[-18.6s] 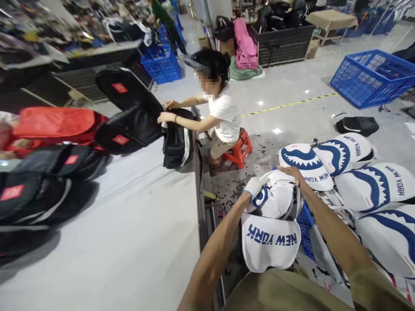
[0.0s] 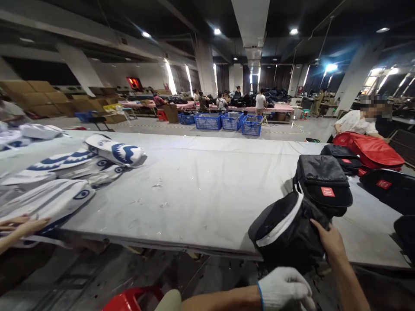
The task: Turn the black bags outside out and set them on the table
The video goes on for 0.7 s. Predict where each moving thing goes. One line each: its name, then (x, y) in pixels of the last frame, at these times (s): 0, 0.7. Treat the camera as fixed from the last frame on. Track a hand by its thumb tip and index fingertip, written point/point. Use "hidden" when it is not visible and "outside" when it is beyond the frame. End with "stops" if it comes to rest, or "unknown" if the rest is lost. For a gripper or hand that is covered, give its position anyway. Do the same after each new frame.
black bag with white zipper strip: (289, 232) (292, 213)
left hand: (308, 288)/(306, 290) (283, 237)/(281, 221)
right hand: (311, 213)/(311, 214) (296, 202)/(311, 192)

